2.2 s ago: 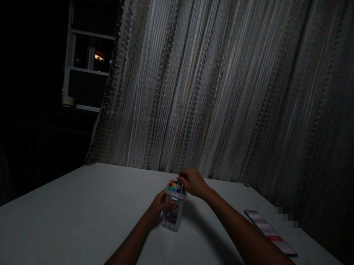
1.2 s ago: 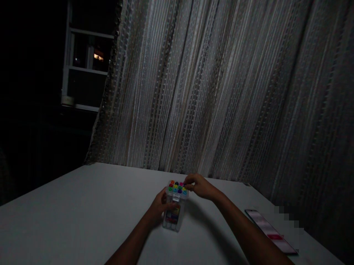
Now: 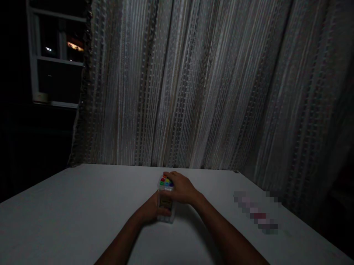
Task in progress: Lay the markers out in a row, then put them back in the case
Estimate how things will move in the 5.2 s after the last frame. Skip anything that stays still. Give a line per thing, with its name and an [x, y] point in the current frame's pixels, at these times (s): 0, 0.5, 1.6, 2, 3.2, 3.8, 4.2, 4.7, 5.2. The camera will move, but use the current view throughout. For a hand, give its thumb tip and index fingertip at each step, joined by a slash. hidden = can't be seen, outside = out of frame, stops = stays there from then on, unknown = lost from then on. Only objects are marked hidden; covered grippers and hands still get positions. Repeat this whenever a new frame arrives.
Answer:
clear plastic marker case: [166, 202] [163, 191] [156, 192] [153, 191] [126, 176] [132, 179] stops
bunch of white markers with colored caps: [166, 197] [166, 190] [169, 197] [169, 199] [176, 204] [177, 204] [175, 204] [176, 209] [170, 215]
left hand: [170, 215]/[171, 192] [160, 185]/[153, 178] [152, 187]/[145, 175] [149, 186]/[143, 171] [115, 181]/[120, 179] [138, 191]/[132, 183] [133, 192]/[128, 180] [125, 189]/[124, 179] [165, 218]/[173, 204]
right hand: [161, 191]/[163, 173] [179, 180]/[176, 181] [180, 185]/[179, 189] [171, 210]/[175, 185] [164, 211]/[171, 191] [163, 213]/[170, 191] [164, 213]/[170, 192] [162, 212]/[170, 192] [171, 195]/[177, 196]

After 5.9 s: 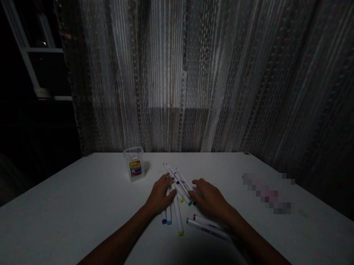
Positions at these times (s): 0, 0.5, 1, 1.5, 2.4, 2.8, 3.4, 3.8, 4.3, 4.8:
bunch of white markers with colored caps: [177, 195] [173, 193] [178, 194] [176, 196] [172, 202] [170, 201] [170, 206] [172, 210] [171, 211] [166, 210]
left hand: [174, 191]/[174, 179] [165, 194]/[168, 187] [178, 193]/[181, 182] [184, 191]/[184, 181] [171, 191]/[169, 181] [167, 194]/[166, 181] [171, 203]/[167, 189] [169, 237]/[170, 208] [152, 233]/[157, 209] [158, 203]/[156, 189]
right hand: [190, 192]/[190, 185] [210, 200]/[212, 200] [191, 175]/[191, 177] [189, 181]/[189, 175] [178, 186]/[180, 176] [173, 187]/[176, 177] [170, 184]/[171, 177] [164, 191]/[165, 181] [167, 195]/[165, 184] [172, 197]/[171, 185]

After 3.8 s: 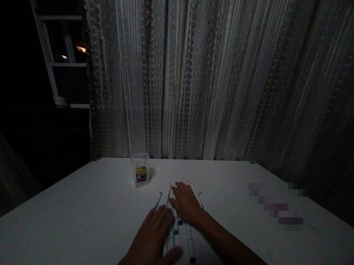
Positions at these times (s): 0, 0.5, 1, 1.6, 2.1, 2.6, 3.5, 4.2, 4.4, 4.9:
left hand: [175, 245]/[176, 215] [159, 240]/[163, 215] [164, 209]/[162, 195] [179, 240]/[180, 210] [186, 256]/[190, 220] [176, 228]/[172, 205] [176, 203]/[175, 191] [179, 203]/[178, 191] [173, 202]/[171, 191] [168, 208]/[162, 194]
right hand: [170, 197]/[171, 188] [172, 202]/[170, 190] [178, 204]/[177, 192] [184, 210]/[184, 200] [182, 216]/[184, 202] [183, 200]/[188, 192] [181, 196]/[182, 188] [181, 200]/[180, 191] [180, 202]/[181, 190] [186, 209]/[191, 194]

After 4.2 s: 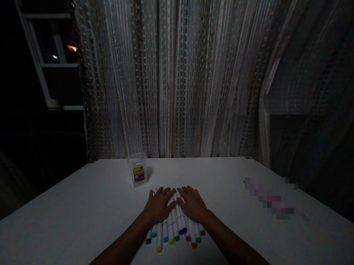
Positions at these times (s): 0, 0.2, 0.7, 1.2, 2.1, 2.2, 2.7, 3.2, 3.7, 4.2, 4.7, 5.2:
bunch of white markers with colored caps: [175, 216] [173, 217] [174, 215] [176, 206] [176, 206] [177, 205] [178, 210] stops
left hand: [176, 201]/[175, 190] [170, 201]/[168, 190] [165, 207]/[160, 194] [174, 199]/[170, 188] [172, 191]/[170, 184] [172, 191]/[170, 184] [183, 195]/[183, 188] [172, 192]/[171, 183] [173, 192]/[174, 187] [183, 195]/[181, 187] [174, 192]/[175, 190] [173, 189]/[172, 182]
right hand: [178, 199]/[178, 190] [177, 200]/[178, 188] [183, 207]/[188, 192] [181, 198]/[185, 186] [184, 186]/[184, 180] [184, 186]/[185, 179] [182, 187]/[181, 182] [187, 182]/[187, 177] [192, 187]/[189, 183] [190, 188]/[189, 184] [191, 188]/[189, 186] [189, 182]/[190, 181]

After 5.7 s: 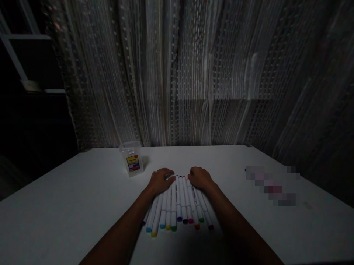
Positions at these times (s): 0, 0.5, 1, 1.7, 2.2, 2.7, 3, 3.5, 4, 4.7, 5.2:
left hand: [174, 176]/[174, 173] [172, 182]/[173, 176] [172, 182]/[173, 176] [177, 183]/[178, 176] [175, 183]/[176, 178] [170, 177]/[171, 176] [170, 177]/[172, 179] [169, 177]/[170, 181] [169, 178]/[170, 179] [174, 182]/[176, 180] [179, 187]/[181, 180]
right hand: [190, 174]/[191, 175] [195, 175]/[191, 175] [190, 175]/[190, 177] [183, 177]/[181, 177] [179, 179]/[179, 177] [171, 186]/[170, 177] [171, 188]/[170, 180] [176, 179]/[179, 176] [186, 177]/[192, 176] [187, 178]/[192, 177] [185, 177]/[189, 178]

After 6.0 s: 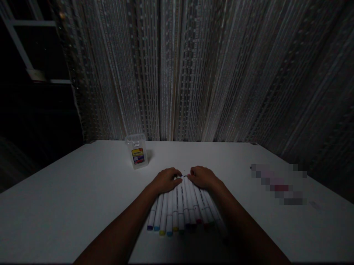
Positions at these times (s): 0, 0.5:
right hand: [189, 175]/[191, 176] [195, 175]/[200, 175]

